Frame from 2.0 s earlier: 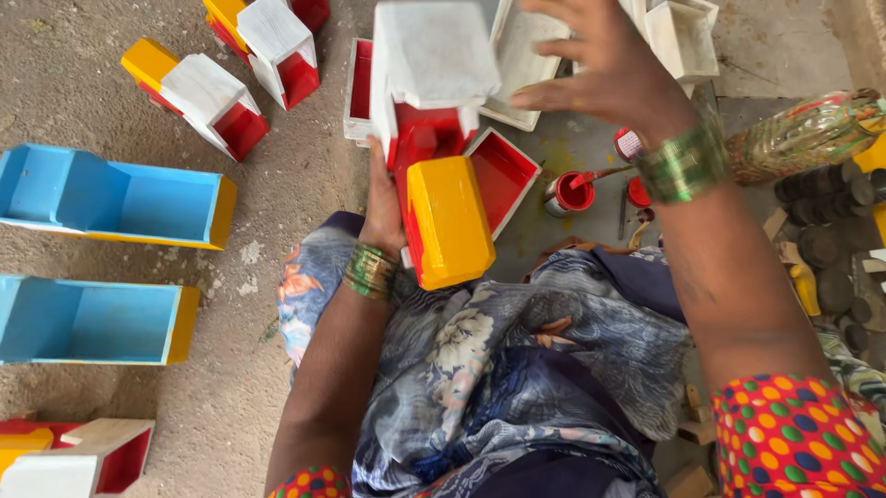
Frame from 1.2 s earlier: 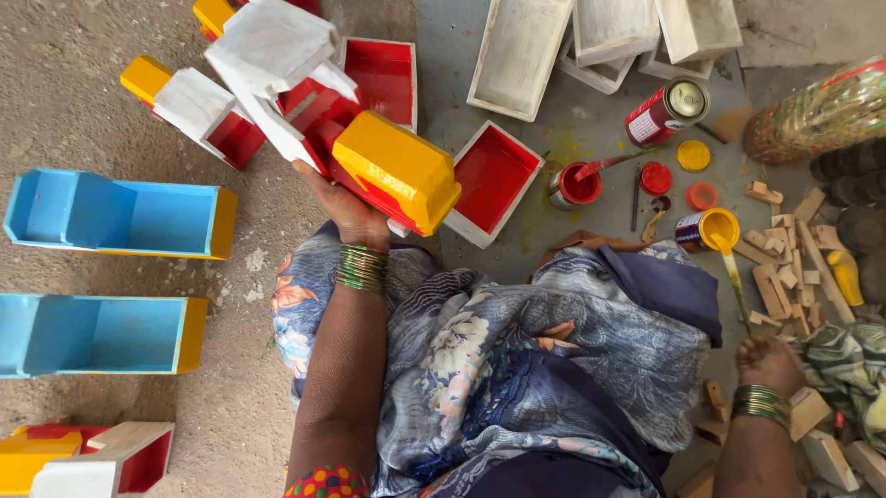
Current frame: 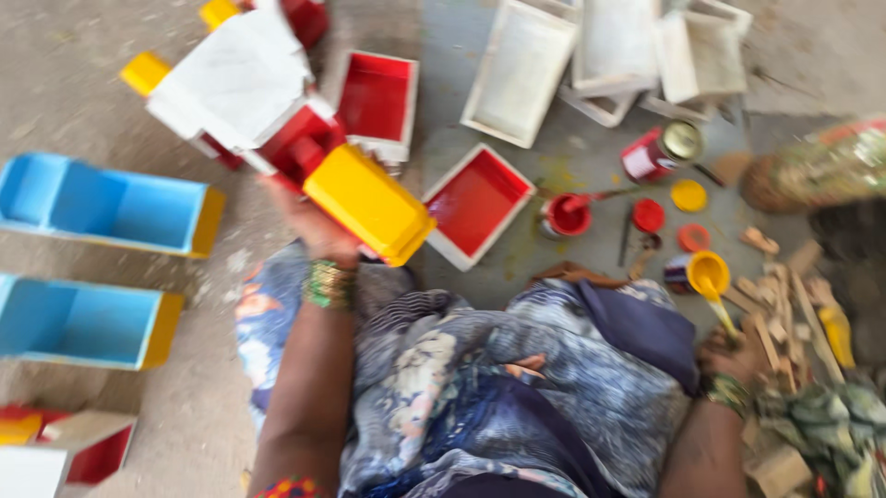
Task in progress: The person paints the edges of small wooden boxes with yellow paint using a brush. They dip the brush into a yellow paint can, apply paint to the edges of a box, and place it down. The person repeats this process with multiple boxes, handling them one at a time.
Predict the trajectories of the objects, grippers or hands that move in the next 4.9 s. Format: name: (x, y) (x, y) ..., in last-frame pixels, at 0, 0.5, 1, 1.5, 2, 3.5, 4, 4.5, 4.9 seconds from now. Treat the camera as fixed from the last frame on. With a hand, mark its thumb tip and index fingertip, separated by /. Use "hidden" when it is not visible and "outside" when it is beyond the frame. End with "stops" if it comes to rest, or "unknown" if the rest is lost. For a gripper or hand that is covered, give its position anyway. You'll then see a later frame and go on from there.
white, red and yellow wooden toy truck: (298, 145) (257, 144) (248, 115) (254, 108) (259, 114) (263, 121) (230, 127) (239, 122) (232, 119)
long paintbrush with yellow tip: (728, 325) (659, 267) (425, 317) (436, 313) (418, 317) (390, 306) (405, 313) (374, 312) (383, 314)
left hand: (259, 182)/(329, 138) (223, 187)/(268, 135) (213, 163)/(252, 112) (213, 157)/(255, 111) (210, 154)/(252, 113) (196, 151)/(246, 111) (195, 170)/(240, 120) (197, 163)/(239, 118) (190, 163)/(233, 117)
right hand: (746, 304)/(726, 310) (640, 269)/(663, 274) (360, 265)/(361, 264) (365, 264)/(361, 259) (358, 268)/(352, 265) (335, 258)/(322, 259) (342, 271)/(342, 268) (323, 268)/(309, 268) (327, 269)/(314, 269)

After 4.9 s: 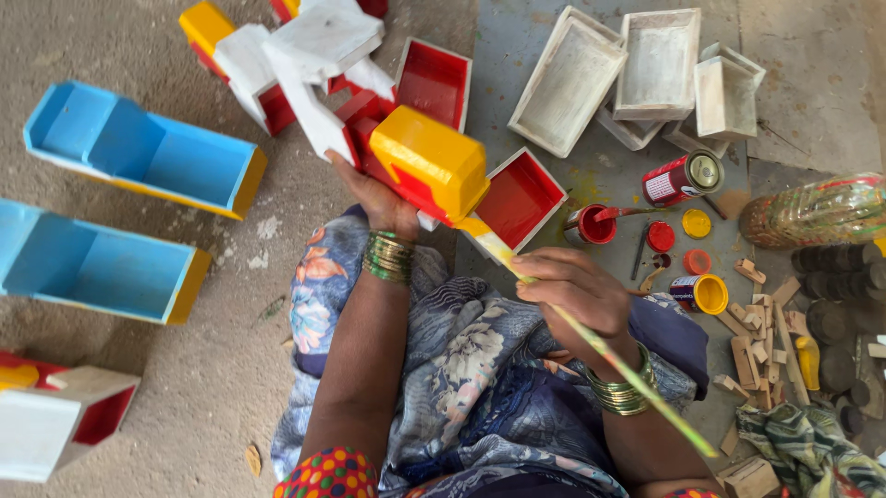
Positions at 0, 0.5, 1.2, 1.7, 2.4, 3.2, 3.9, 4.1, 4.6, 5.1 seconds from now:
white, red and yellow wooden toy truck: (370, 118) (360, 127) (359, 126) (359, 121) (409, 127) (367, 125) (388, 127) (402, 125) (425, 114) (450, 120)
long paintbrush with yellow tip: (587, 336) (678, 323) (621, 344) (616, 338) (651, 317) (857, 322) (780, 296) (805, 296) (869, 303) (667, 282)
left hand: (325, 156)/(365, 115) (336, 155)/(414, 118) (343, 155)/(420, 118) (342, 158)/(417, 118) (356, 136)/(429, 108) (331, 163)/(391, 138) (346, 136)/(410, 127) (363, 131)/(424, 131) (379, 141)/(437, 112) (386, 123)/(448, 93)
right hand: (524, 287)/(529, 287) (582, 285)/(612, 276) (537, 290)/(561, 289) (537, 290)/(548, 291) (564, 266)/(587, 267) (787, 278)/(805, 280) (737, 279)/(749, 280) (774, 282)/(781, 283) (853, 285)/(871, 287) (588, 250)/(602, 242)

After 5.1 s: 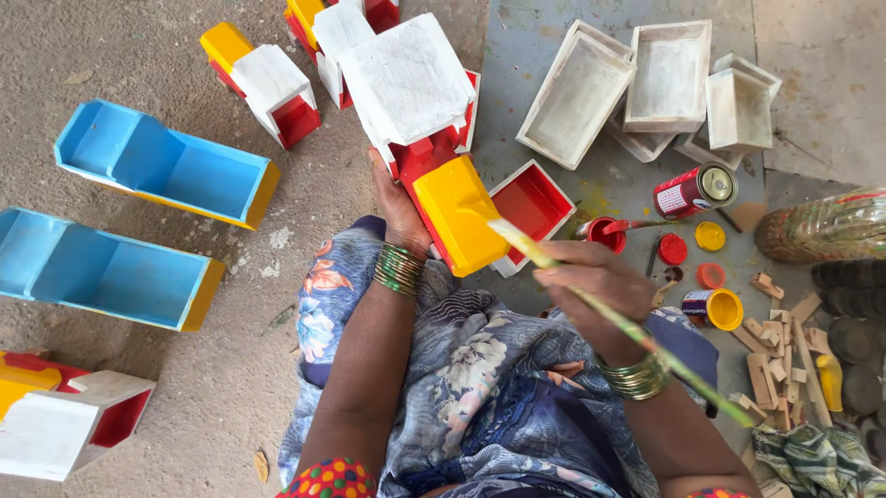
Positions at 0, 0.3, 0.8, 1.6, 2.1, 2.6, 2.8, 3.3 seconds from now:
white, red and yellow wooden toy truck: (426, 149) (424, 144) (437, 150) (436, 145) (429, 146) (451, 155) (446, 147) (416, 147)
long paintbrush with yellow tip: (612, 315) (634, 357) (617, 327) (645, 374) (634, 358) (591, 357) (634, 394) (645, 348)
left hand: (363, 152)/(427, 123) (363, 149)/(410, 119) (374, 150)/(424, 121) (376, 148)/(425, 120) (374, 155)/(422, 124) (392, 149)/(434, 127) (385, 148)/(431, 124) (373, 161)/(457, 142)
right hand: (542, 281)/(552, 275) (560, 316)/(566, 309) (549, 289)/(557, 287) (568, 325)/(580, 324) (562, 310)/(575, 310) (528, 307)/(537, 307) (560, 342)/(571, 341) (570, 304)/(582, 303)

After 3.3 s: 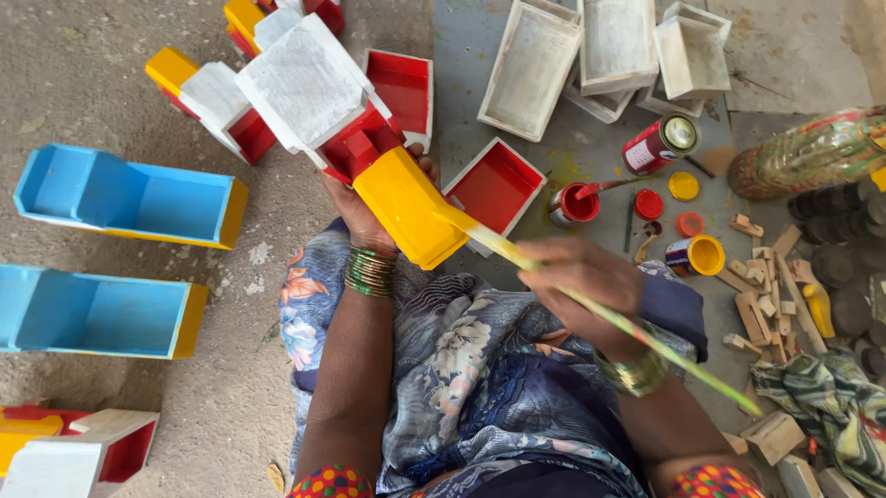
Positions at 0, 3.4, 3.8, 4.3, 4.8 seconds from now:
white, red and yellow wooden toy truck: (356, 145) outside outside hidden hidden
long paintbrush with yellow tip: (598, 308) hidden (649, 211) (608, 212) (652, 218)
left hand: (316, 167)/(398, 133) outside outside unknown
right hand: (523, 277)/(531, 274) (595, 168)/(598, 161) (619, 198)/(622, 192) (595, 205)/(602, 197) (642, 207)/(645, 200)

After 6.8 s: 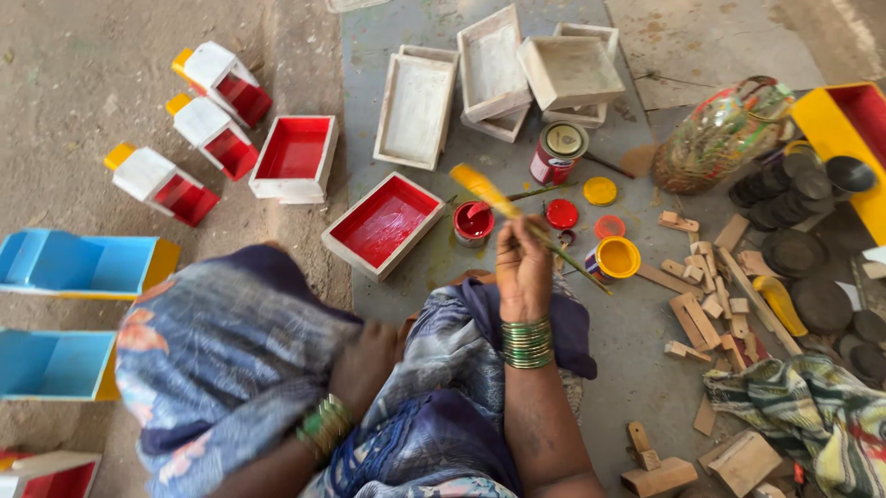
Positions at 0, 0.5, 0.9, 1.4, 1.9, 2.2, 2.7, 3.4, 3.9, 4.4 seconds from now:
long paintbrush with yellow tip: (533, 230) (532, 216) (484, 214) (474, 212) (479, 215) (482, 214) (511, 197) (335, 186) (284, 235) (253, 246)
white wooden box with red interior: (385, 224) (378, 221) (356, 220) (355, 212) (356, 212) (351, 215) (271, 114) (253, 134) (271, 134) (286, 137)
left hand: (396, 346)/(389, 340) (338, 223)/(349, 229) (313, 216)/(332, 228) (287, 208)/(318, 220) (283, 212)/(314, 207) (270, 214)/(304, 203) (195, 151)/(221, 129) (182, 185)/(209, 163) (170, 175)/(207, 155) (173, 169)/(213, 151)
right hand: (525, 221)/(531, 216) (533, 210)/(531, 206) (482, 210)/(482, 207) (470, 208)/(473, 205) (473, 210)/(475, 206) (477, 208)/(477, 204) (509, 178)/(503, 174) (324, 196)/(332, 183) (259, 236)/(270, 222) (225, 248)/(230, 237)

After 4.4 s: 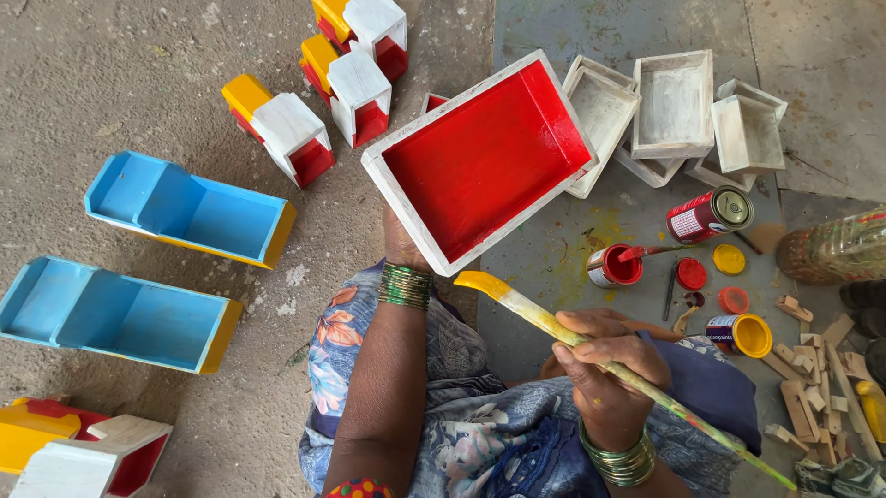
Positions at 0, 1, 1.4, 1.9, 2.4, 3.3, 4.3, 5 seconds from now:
long paintbrush with yellow tip: (630, 376) (628, 367) (622, 372) (640, 372) (621, 373) (587, 362) (631, 377) (664, 357)
right hand: (559, 352)/(586, 349) (556, 332)/(584, 331) (546, 337)/(573, 336) (558, 336)/(583, 333) (546, 333)/(575, 331) (544, 320)/(559, 325) (563, 332)/(589, 335) (589, 299)/(611, 299)

